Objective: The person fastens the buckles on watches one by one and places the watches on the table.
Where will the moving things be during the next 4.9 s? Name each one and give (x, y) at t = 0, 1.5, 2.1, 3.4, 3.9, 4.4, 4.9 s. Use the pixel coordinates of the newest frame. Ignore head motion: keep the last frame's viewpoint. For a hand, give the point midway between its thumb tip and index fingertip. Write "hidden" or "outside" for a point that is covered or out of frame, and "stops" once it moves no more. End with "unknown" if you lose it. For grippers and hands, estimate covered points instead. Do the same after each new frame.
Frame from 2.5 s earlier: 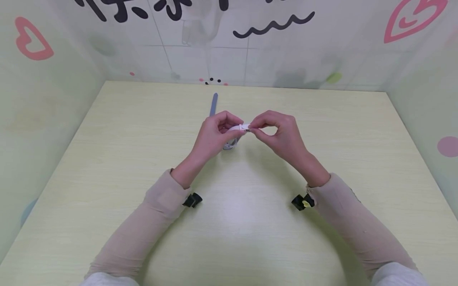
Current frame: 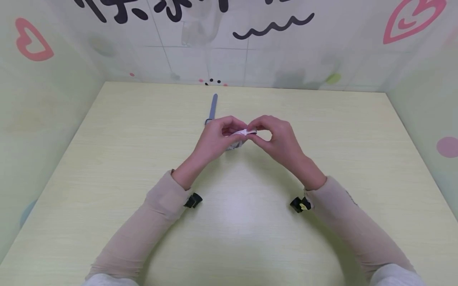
left hand: (240, 132) (235, 131) (234, 134) (224, 135) (226, 131) (231, 133) (231, 134)

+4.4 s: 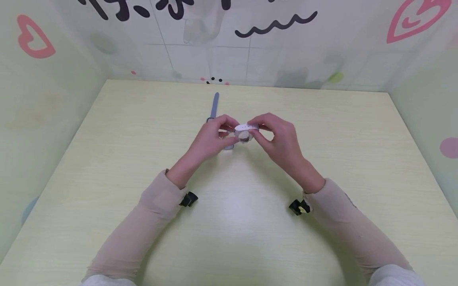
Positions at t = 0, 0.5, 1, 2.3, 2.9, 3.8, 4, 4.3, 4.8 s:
white watch: (244, 133) (243, 134) (242, 136) (240, 140) (240, 141) (240, 137) stops
left hand: (232, 132) (233, 133) (234, 132) (235, 133) (237, 133) (230, 127) (229, 126) stops

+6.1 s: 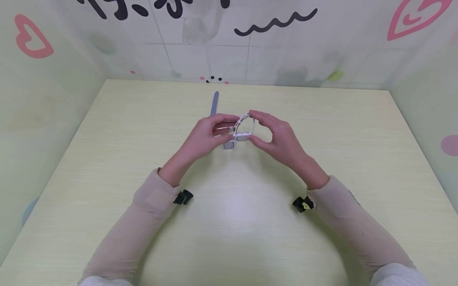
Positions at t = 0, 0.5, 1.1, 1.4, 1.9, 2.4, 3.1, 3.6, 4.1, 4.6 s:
white watch: (244, 128) (244, 130) (245, 136) (246, 140) stops
blue watch: (213, 113) (213, 113) (213, 113) (213, 113) (213, 113) (213, 113) (213, 113) (213, 113) (211, 124) (214, 124)
left hand: (230, 128) (231, 128) (234, 134) (234, 138) (237, 139) (234, 135) (223, 131) (211, 131) (205, 135) (202, 140)
right hand: (242, 125) (242, 128) (242, 134) (242, 137) (244, 138) (246, 137) (245, 133) (239, 132) stops

